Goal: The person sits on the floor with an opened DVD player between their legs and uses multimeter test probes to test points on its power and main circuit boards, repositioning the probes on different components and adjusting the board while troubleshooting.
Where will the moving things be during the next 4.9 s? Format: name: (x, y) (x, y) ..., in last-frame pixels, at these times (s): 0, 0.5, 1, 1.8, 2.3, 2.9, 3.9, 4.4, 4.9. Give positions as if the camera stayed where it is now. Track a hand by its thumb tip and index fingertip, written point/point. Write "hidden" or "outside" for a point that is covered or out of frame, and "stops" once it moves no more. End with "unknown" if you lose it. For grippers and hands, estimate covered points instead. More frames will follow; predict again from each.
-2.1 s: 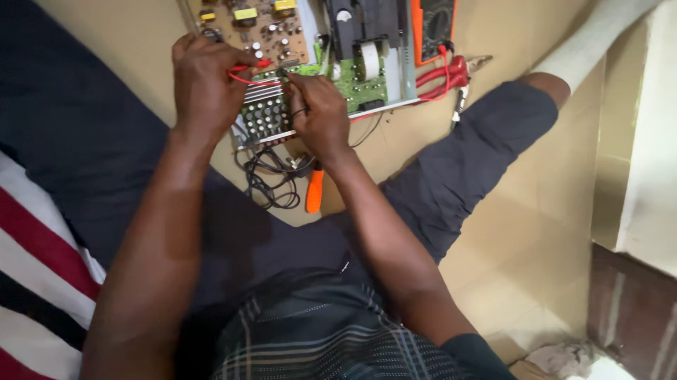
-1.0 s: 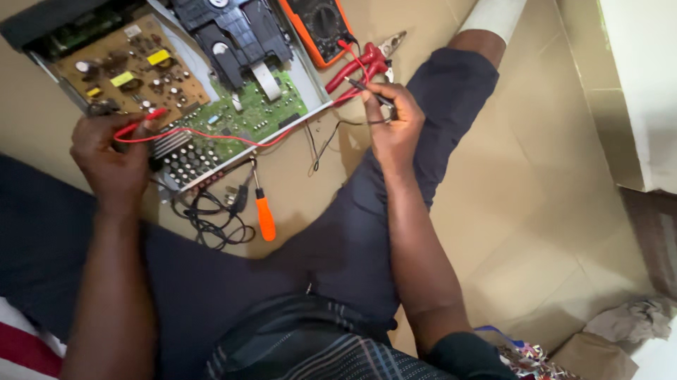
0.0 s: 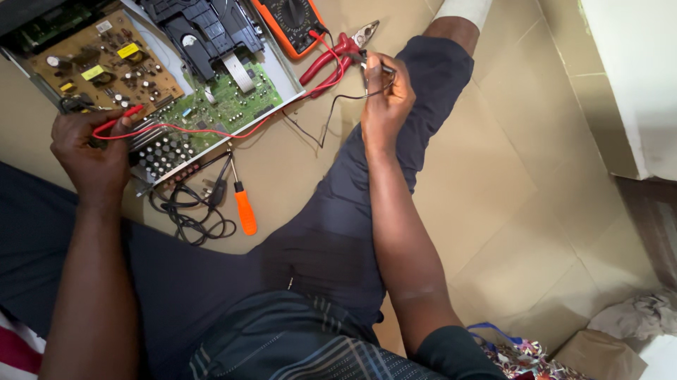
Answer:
red multimeter test probe: (120, 118) (140, 135) (133, 141) (196, 145) (202, 155) (202, 153) (205, 170) (197, 171) (196, 169)
black multimeter test probe: (367, 62) (377, 93) (371, 102) (408, 50) (432, 81) (426, 78) (383, 90) (362, 83) (354, 76)
left hand: (122, 133)/(117, 125) (142, 148)/(137, 142) (134, 152)/(130, 148) (194, 157)/(189, 154) (199, 168)/(196, 164) (199, 164)/(197, 160) (204, 182)/(200, 179) (196, 183)/(192, 182) (194, 180)/(192, 176)
right hand: (374, 62)/(371, 62) (384, 81)/(376, 75) (371, 86)/(365, 81) (404, 41)/(403, 38) (442, 71)/(431, 68) (412, 62)/(413, 71) (370, 83)/(377, 86) (351, 79)/(360, 82) (348, 73)/(354, 75)

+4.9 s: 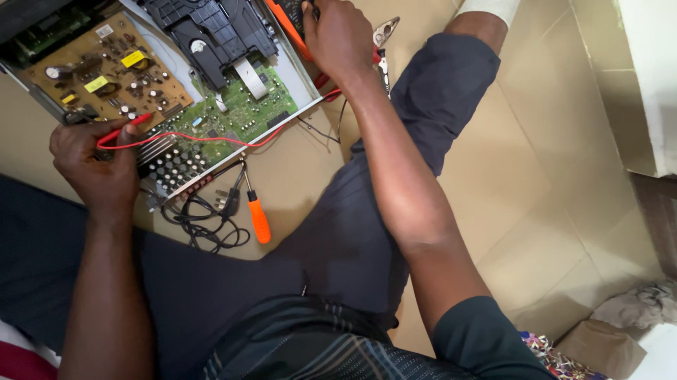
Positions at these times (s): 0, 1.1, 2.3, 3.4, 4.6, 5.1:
red multimeter test probe: (127, 127) (121, 131) (95, 103) (81, 97) (88, 77) (90, 81)
black multimeter test probe: (314, 12) (310, 13) (317, 30) outside (200, 22) (182, 66)
left hand: (126, 140)/(123, 135) (122, 142)/(117, 139) (99, 109)/(93, 106) (84, 106)/(79, 100) (97, 79)/(89, 69) (93, 88)/(90, 72)
right hand: (305, 7)/(314, 11) (299, 6)/(304, 10) (299, 22)/(305, 21) outside (209, 30)/(205, 17) (182, 72)/(177, 61)

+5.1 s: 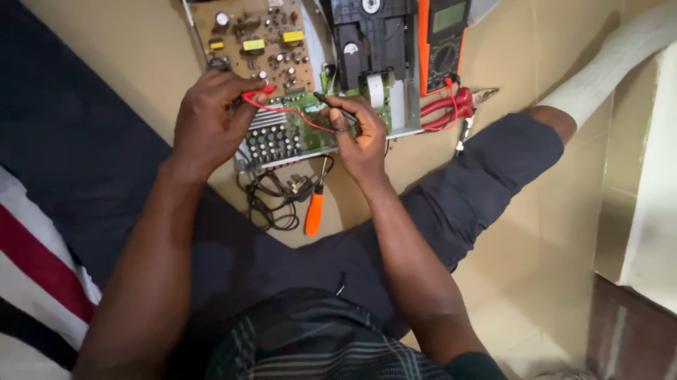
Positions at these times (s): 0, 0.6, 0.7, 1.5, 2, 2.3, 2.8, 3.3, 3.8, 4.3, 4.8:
red multimeter test probe: (259, 92) (264, 90) (265, 89) (265, 80) (269, 79) (270, 78) (269, 76) (273, 77) stops
black multimeter test probe: (333, 106) (313, 111) (310, 110) (307, 99) (309, 97) (307, 95) (307, 92) (311, 94) stops
left hand: (259, 99)/(262, 85) (261, 97)/(267, 84) (263, 94)/(266, 82) (262, 83)/(265, 73) (267, 80)/(271, 72) (268, 80)/(271, 70) (266, 80)/(269, 68) (272, 79)/(274, 72) (272, 76)/(279, 68) (275, 75)/(278, 67) (267, 80)/(275, 69)
right hand: (332, 111)/(330, 100) (315, 117)/(309, 103) (313, 115)/(307, 102) (314, 107)/(305, 90) (312, 104)/(307, 88) (313, 103)/(306, 87) (318, 108)/(306, 82) (321, 108)/(312, 84) stops

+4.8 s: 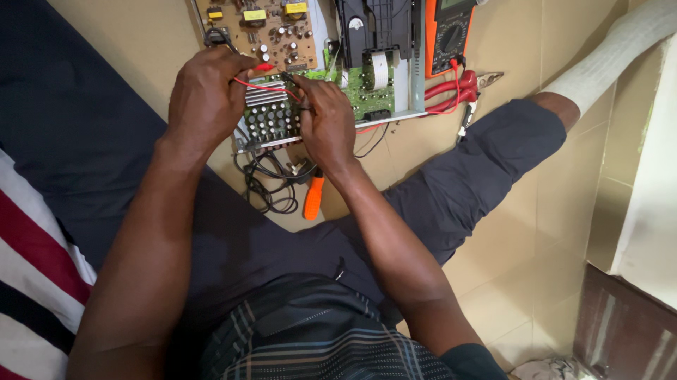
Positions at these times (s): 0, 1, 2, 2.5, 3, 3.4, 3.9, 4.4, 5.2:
left hand: (247, 74)/(255, 62) (242, 74)/(253, 62) (249, 69)/(253, 62) (243, 79)/(254, 64) (250, 77)/(253, 69) (244, 86)/(254, 71) (244, 86)/(256, 71) (243, 83)/(256, 69) (239, 83)/(248, 76)

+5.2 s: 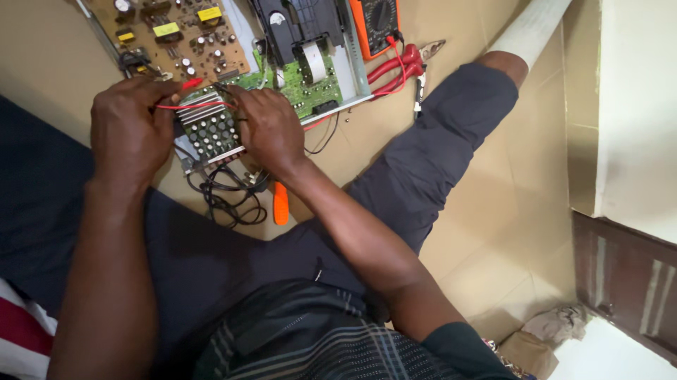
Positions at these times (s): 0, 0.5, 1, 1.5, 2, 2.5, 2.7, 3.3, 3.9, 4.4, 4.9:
red multimeter test probe: (182, 89) (176, 87) (170, 86) (169, 90) (174, 89) (178, 89) (180, 86) (189, 82) (191, 79) stops
black multimeter test probe: (230, 97) (263, 108) (408, 75) (382, 17) (378, 15) (400, 41) (350, 92) (284, 108) (246, 85) stops
left hand: (165, 99)/(173, 90) (158, 98)/(170, 89) (157, 97)/(162, 89) (153, 101)/(159, 91) (160, 100)/(165, 91) (167, 99)/(170, 91) (170, 92)/(171, 87) (181, 85)/(184, 75) (181, 83)/(186, 75) (179, 82)/(186, 73) (175, 87)/(187, 70)
right hand: (245, 113)/(233, 84) (269, 121)/(264, 105) (443, 35)/(425, 33) (372, 8)/(379, 21) (378, 13)/(376, 7) (399, 47)/(399, 58) (367, 92)/(355, 91) (282, 118)/(268, 96) (255, 93)/(247, 80) stops

